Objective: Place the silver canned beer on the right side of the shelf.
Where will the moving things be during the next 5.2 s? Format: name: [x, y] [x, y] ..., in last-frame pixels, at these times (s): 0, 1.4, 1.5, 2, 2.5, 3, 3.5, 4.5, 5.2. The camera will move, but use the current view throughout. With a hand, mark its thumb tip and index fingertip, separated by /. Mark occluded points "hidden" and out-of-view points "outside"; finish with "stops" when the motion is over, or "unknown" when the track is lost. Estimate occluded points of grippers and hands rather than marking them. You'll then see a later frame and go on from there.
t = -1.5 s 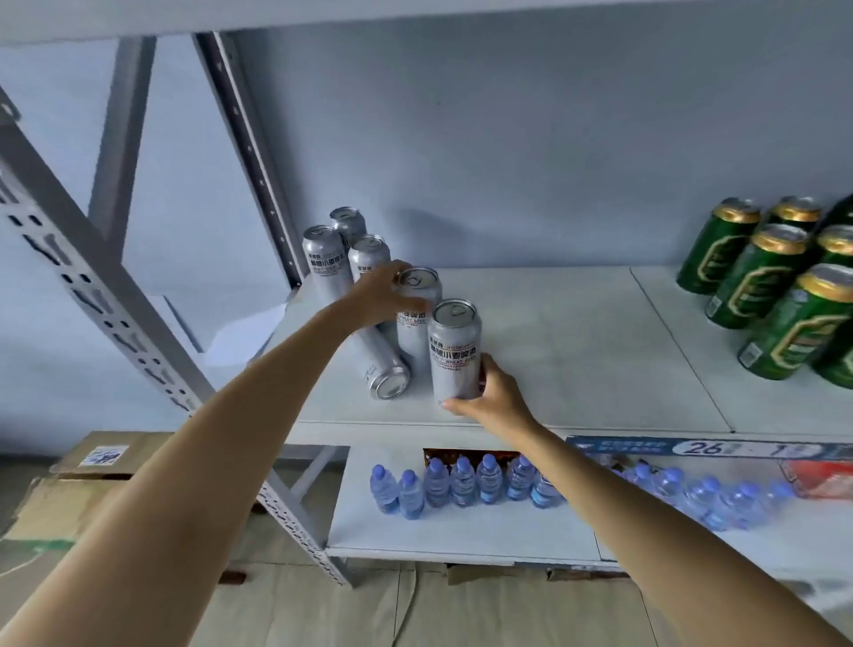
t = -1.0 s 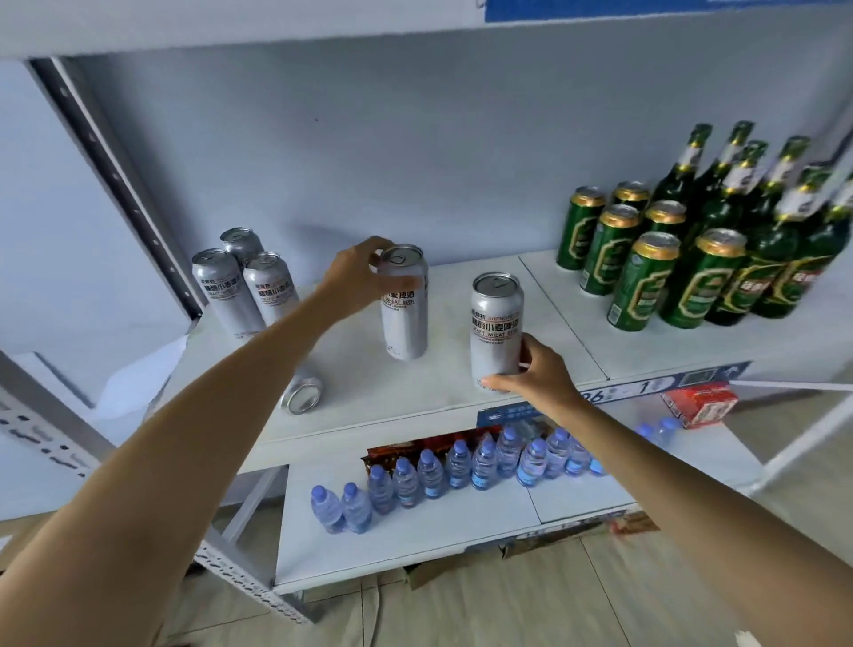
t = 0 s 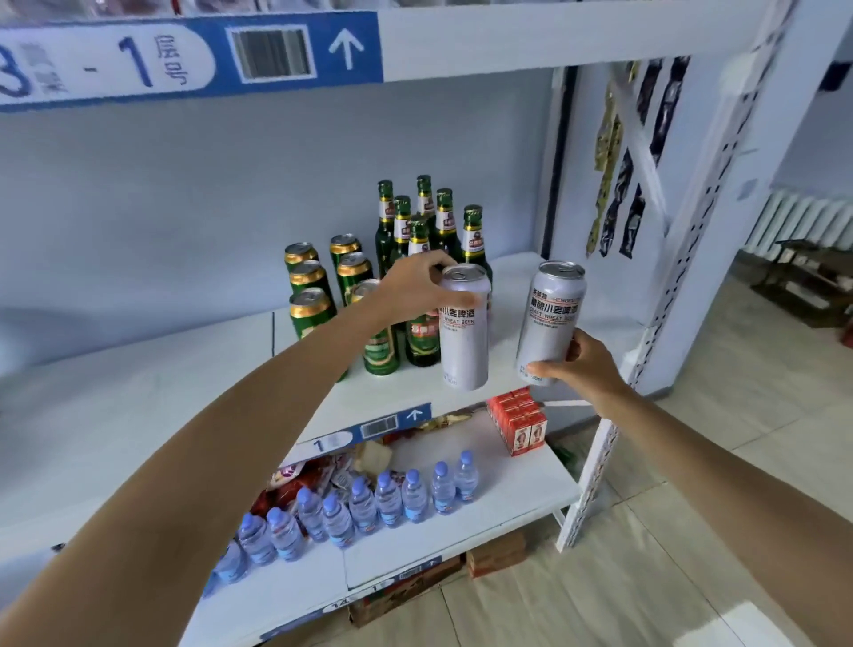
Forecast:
silver beer can: [464, 328] [478, 246] [477, 245] [477, 231] stops
silver beer can: [550, 323] [511, 238] [508, 236] stops
left hand: [481, 301]/[462, 277] [490, 223]/[457, 220] [489, 223]/[458, 221] [497, 223]/[466, 217] [537, 253]/[513, 264] [509, 351]/[481, 349] [229, 503]/[215, 476] outside outside
right hand: [530, 369]/[544, 341] [509, 271]/[508, 257] [505, 270]/[507, 253] [516, 263]/[526, 244] [551, 279]/[550, 263] [534, 347]/[532, 332] [324, 453]/[329, 414] outside outside

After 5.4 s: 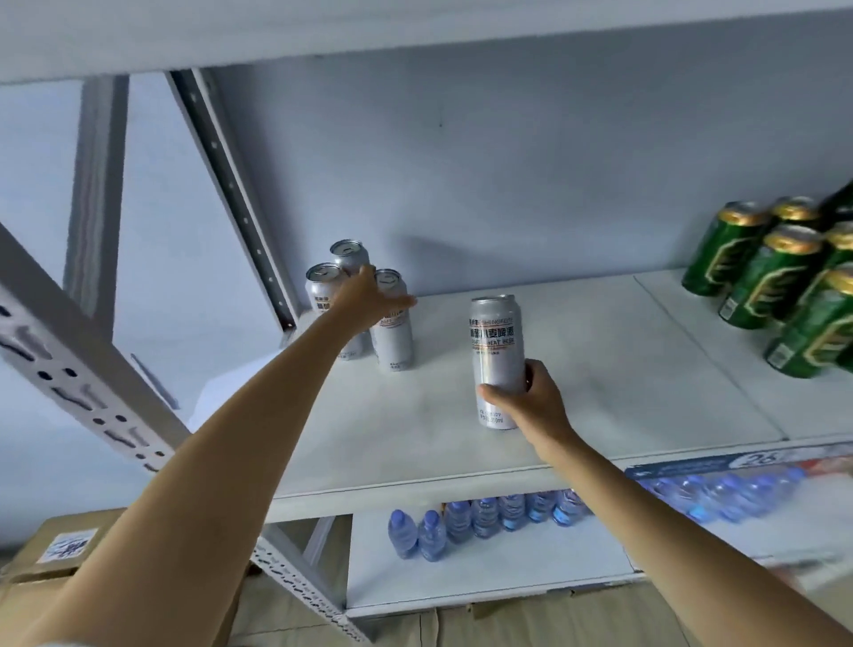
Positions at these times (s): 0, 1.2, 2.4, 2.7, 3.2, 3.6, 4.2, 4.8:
silver beer can: [497, 362] outside outside outside stops
silver beer can: [391, 321] outside outside outside outside outside stops
left hand: [412, 300]/[375, 284] outside outside outside outside outside outside outside
right hand: [481, 390]/[501, 368] outside outside outside outside outside outside outside

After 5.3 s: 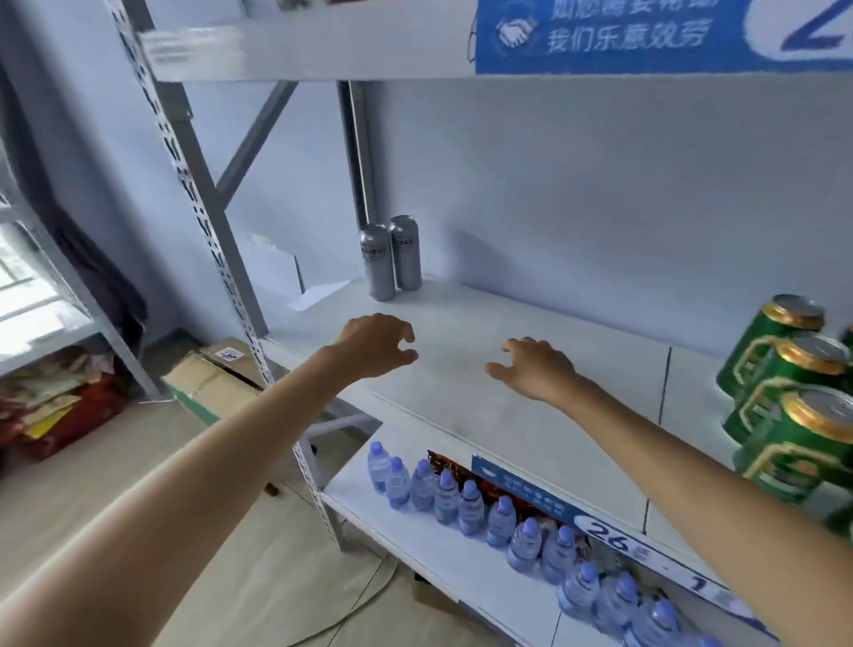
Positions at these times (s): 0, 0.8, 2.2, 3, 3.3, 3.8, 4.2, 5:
silver beer can: [378, 263] [374, 259] [444, 306] outside outside outside outside outside
silver beer can: [405, 253] [405, 253] [524, 311] outside outside outside outside outside
left hand: [419, 349]/[413, 336] [384, 247]/[378, 226] [463, 283]/[451, 260] outside outside outside outside outside
right hand: [486, 363]/[507, 348] [403, 276]/[428, 268] [501, 330]/[519, 327] outside outside outside outside outside

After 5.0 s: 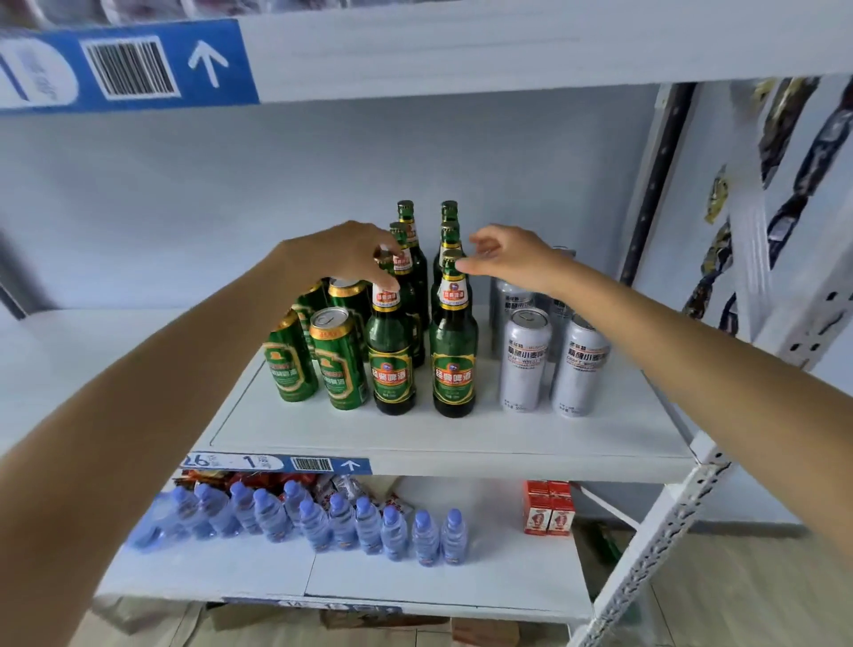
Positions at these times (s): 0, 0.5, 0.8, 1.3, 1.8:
left hand: [399, 282]/[397, 253] [395, 273]/[396, 253] [424, 256]/[420, 212] [535, 343]/[518, 321] [530, 346]/[517, 321]
right hand: [455, 263]/[467, 242] [440, 280]/[448, 263] [472, 258]/[482, 238] [576, 346]/[584, 307] [584, 344]/[583, 304]

